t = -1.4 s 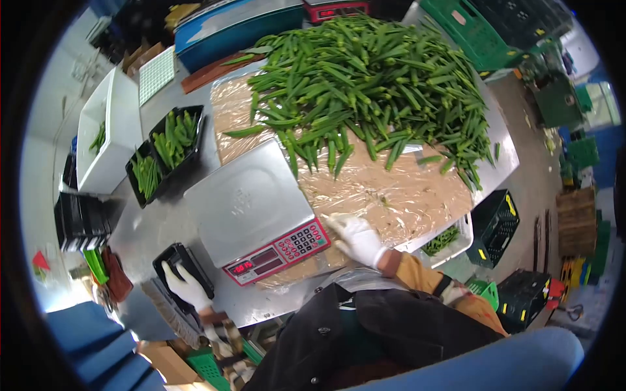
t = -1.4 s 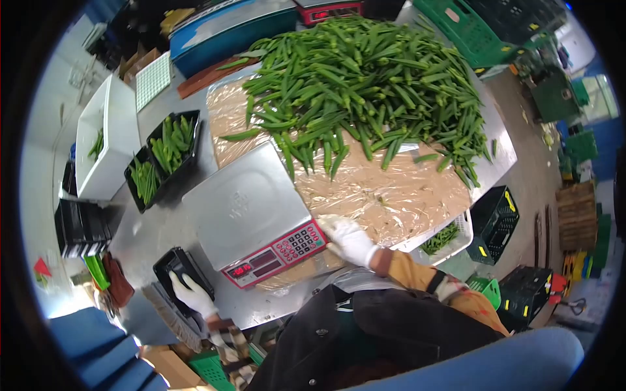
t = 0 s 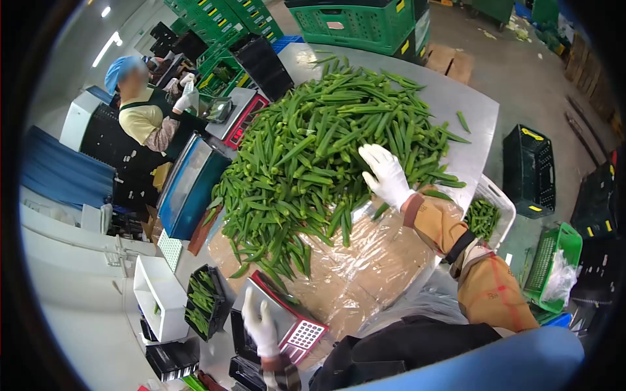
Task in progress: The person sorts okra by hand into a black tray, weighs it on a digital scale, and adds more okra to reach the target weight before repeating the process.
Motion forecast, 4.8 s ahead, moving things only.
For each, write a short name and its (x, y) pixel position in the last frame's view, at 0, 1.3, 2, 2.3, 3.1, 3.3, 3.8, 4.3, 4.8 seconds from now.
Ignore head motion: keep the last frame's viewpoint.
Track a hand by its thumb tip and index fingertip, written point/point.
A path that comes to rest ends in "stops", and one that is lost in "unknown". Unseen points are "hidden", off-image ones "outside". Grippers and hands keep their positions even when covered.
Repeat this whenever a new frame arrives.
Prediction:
bunch of green okra: hidden hidden hidden (325, 281) (375, 284) (371, 286) (342, 280) (312, 273) (335, 293)
left hand: (267, 304)/(251, 290) (353, 293)/(351, 270) (337, 284)/(331, 271) (329, 286)/(321, 274) (380, 292)/(372, 281) (372, 290)/(366, 280) (365, 261)/(353, 252) (326, 278)/(318, 268) (347, 268)/(347, 255)
right hand: (367, 175)/(363, 150) (383, 280)/(364, 263) (368, 239)/(357, 231) (360, 230)/(356, 220) (403, 235)/(395, 231) (407, 237)/(396, 237) (379, 262)/(397, 229) (397, 265)/(394, 255) (395, 239)/(387, 229)

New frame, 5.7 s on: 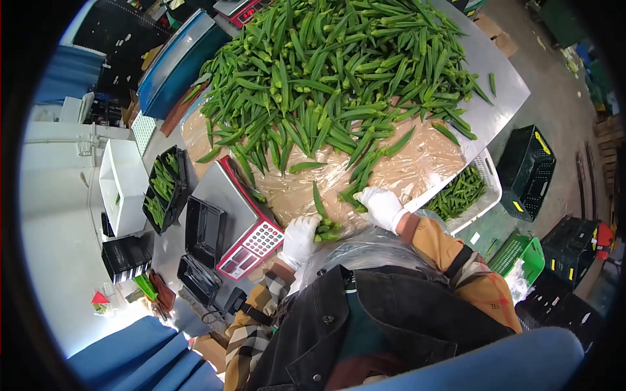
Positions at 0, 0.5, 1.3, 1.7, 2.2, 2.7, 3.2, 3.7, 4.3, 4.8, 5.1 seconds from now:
black plastic tray: (205, 231) (205, 231) (205, 231) (205, 231) (205, 231) (204, 230) (165, 190) (152, 182) stops
black plastic tray: (199, 279) (199, 279) (199, 279) (199, 279) (199, 279) (199, 279) (199, 279) (199, 279) (197, 275) (196, 238) (197, 235)
bunch of green okra: (327, 230) (335, 211) (288, 194) (195, 220) (206, 230) (205, 229) (166, 191) (152, 182) stops
left hand: (322, 237)/(320, 217) (326, 207)/(331, 197) (285, 208)/(270, 191) (183, 234)/(180, 215) (174, 277)/(175, 271) (200, 263)/(203, 261) (166, 218)/(169, 217) (165, 225)/(163, 221) (196, 277)/(200, 273) (213, 252)/(198, 245) (256, 207)/(239, 190)
right hand: (361, 210)/(360, 196) (358, 186)/(350, 178) (282, 197)/(279, 187) (184, 224)/(182, 223) (336, 208)/(335, 195) (351, 206)/(352, 194) (348, 204)/(353, 196) (341, 205)/(348, 198) (366, 175)/(369, 163) (323, 149)/(323, 139) (331, 202)/(323, 193)

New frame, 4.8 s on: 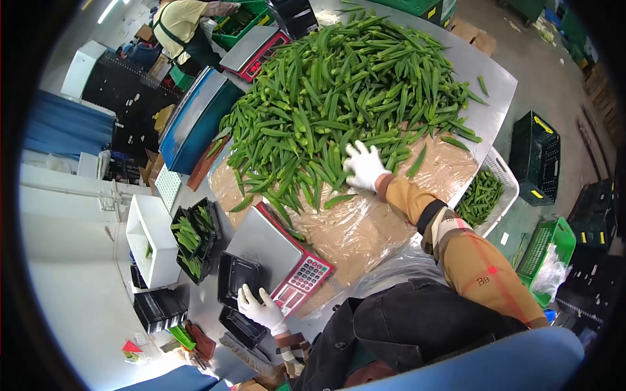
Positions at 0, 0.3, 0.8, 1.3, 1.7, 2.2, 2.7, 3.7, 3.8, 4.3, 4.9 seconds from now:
black plastic tray: (240, 281) (240, 278) (240, 278) (240, 278) (240, 278) (240, 278) (240, 278) (240, 278) (240, 278) (232, 282) (260, 281)
bunch of green okra: hidden hidden hidden (349, 215) (351, 196) (341, 175) (372, 191) (326, 237) (300, 250) (246, 270) (241, 259)
left hand: (260, 291)/(245, 286) (302, 240)/(284, 226) (309, 197)/(292, 193) (356, 221)/(347, 209) (357, 194)/(350, 186) (351, 179)/(336, 164) (375, 201)/(366, 186) (322, 238)/(314, 226) (296, 251)/(287, 241) (235, 269)/(237, 262) (227, 260)/(228, 253)
right hand: (352, 180)/(351, 171) (368, 227)/(359, 220) (410, 156)/(414, 148) (401, 189)/(407, 176) (411, 174)/(405, 161) (407, 150)/(408, 134) (406, 179)/(403, 166) (324, 231)/(319, 232) (296, 245)/(293, 247) (236, 263)/(240, 267) (229, 256)/(233, 253)

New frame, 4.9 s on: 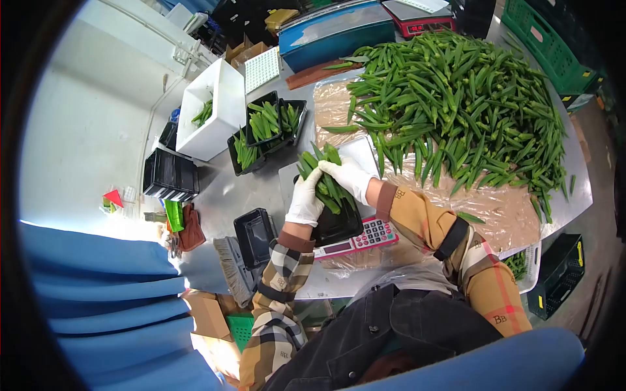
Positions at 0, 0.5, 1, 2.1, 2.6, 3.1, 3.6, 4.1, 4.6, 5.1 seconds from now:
black plastic tray: (330, 210) (324, 202) (324, 202) (323, 101) (321, 92) stops
black plastic tray: (255, 238) (255, 238) (255, 238) (255, 238) (255, 238) (255, 236) (303, 204) (317, 191) stops
bunch of green okra: (326, 177) (325, 203) (325, 203) (323, 101) (321, 92) stops
bunch of green okra: hidden hidden hidden hidden hidden hidden hidden hidden (458, 164) (427, 177)
left hand: (319, 168)/(321, 163) (262, 198)/(271, 191) (263, 248)/(267, 243) (315, 116)/(318, 118) (254, 192)/(248, 188) (260, 242)/(266, 242) (318, 229)/(315, 222) (443, 160)/(442, 145) (460, 173)/(459, 160) (429, 185)/(425, 169)
right hand: (320, 165)/(321, 166) (351, 186)/(350, 175) (467, 220)/(459, 218) (463, 228)/(460, 223) (454, 228)/(453, 223) (452, 238)/(450, 233) (471, 224)/(473, 210) (469, 161)/(474, 156) (469, 176)/(467, 162) (478, 197)/(482, 196)

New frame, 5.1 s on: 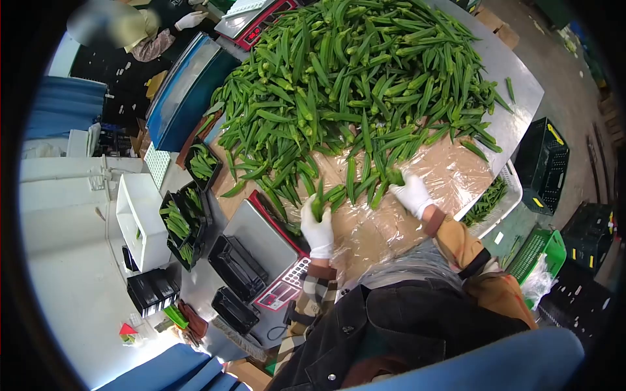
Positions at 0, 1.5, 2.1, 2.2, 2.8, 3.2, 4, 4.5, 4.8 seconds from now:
bunch of green okra: (319, 203) (369, 246) (343, 191) (317, 194) (291, 247) (230, 277) (247, 259) stops
single okra pod: hidden hidden hidden hidden hidden hidden (328, 194) (274, 251) (270, 243)
left hand: (326, 209)/(313, 197) (363, 255)/(357, 241) (336, 199)/(331, 186) (332, 197)/(327, 190) (287, 255)/(277, 234) (220, 283)/(213, 271) (225, 305)/(218, 299) (240, 278)/(221, 272) (227, 303)/(217, 298)
right hand: (390, 185)/(396, 178) (353, 164)/(349, 161) (352, 163)/(350, 145) (357, 165)/(354, 153) (291, 254)/(285, 240) (230, 292)/(226, 264) (324, 220)/(325, 216) (261, 274)/(257, 269) (336, 243)/(335, 240)

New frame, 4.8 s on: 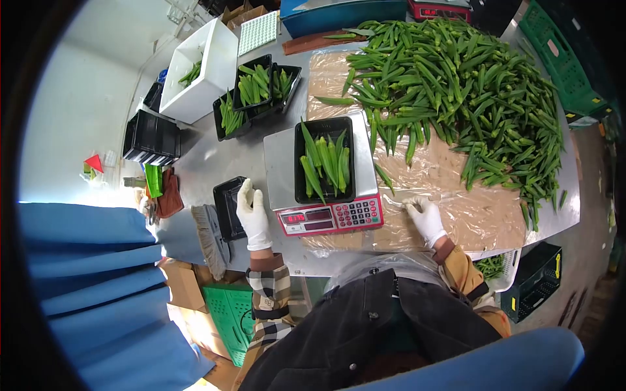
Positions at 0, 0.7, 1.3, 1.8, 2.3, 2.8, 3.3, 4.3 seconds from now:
black plastic tray: (325, 160) (327, 133) (322, 64) stops
black plastic tray: (231, 208) (231, 208) (231, 208) (234, 206) (235, 207) (244, 185) (310, 164) (310, 164)
bunch of green okra: (324, 162) (327, 135) (323, 63) stops
single okra pod: (344, 166) (346, 139) hidden hidden hidden hidden hidden hidden
left hand: (257, 192)/(249, 180) (306, 162)/(310, 158) (295, 87)/(294, 82) (258, 214)/(257, 210) (245, 217)/(246, 227) (257, 210)/(253, 206) (389, 135)/(387, 121) (417, 175)/(417, 167)
right hand: (408, 206)/(407, 203) (411, 209)/(411, 209) (412, 208)/(412, 208) (414, 187)/(414, 183) (444, 219)/(444, 206) (503, 219)/(512, 206) (470, 112)/(479, 101) (485, 191)/(499, 178)

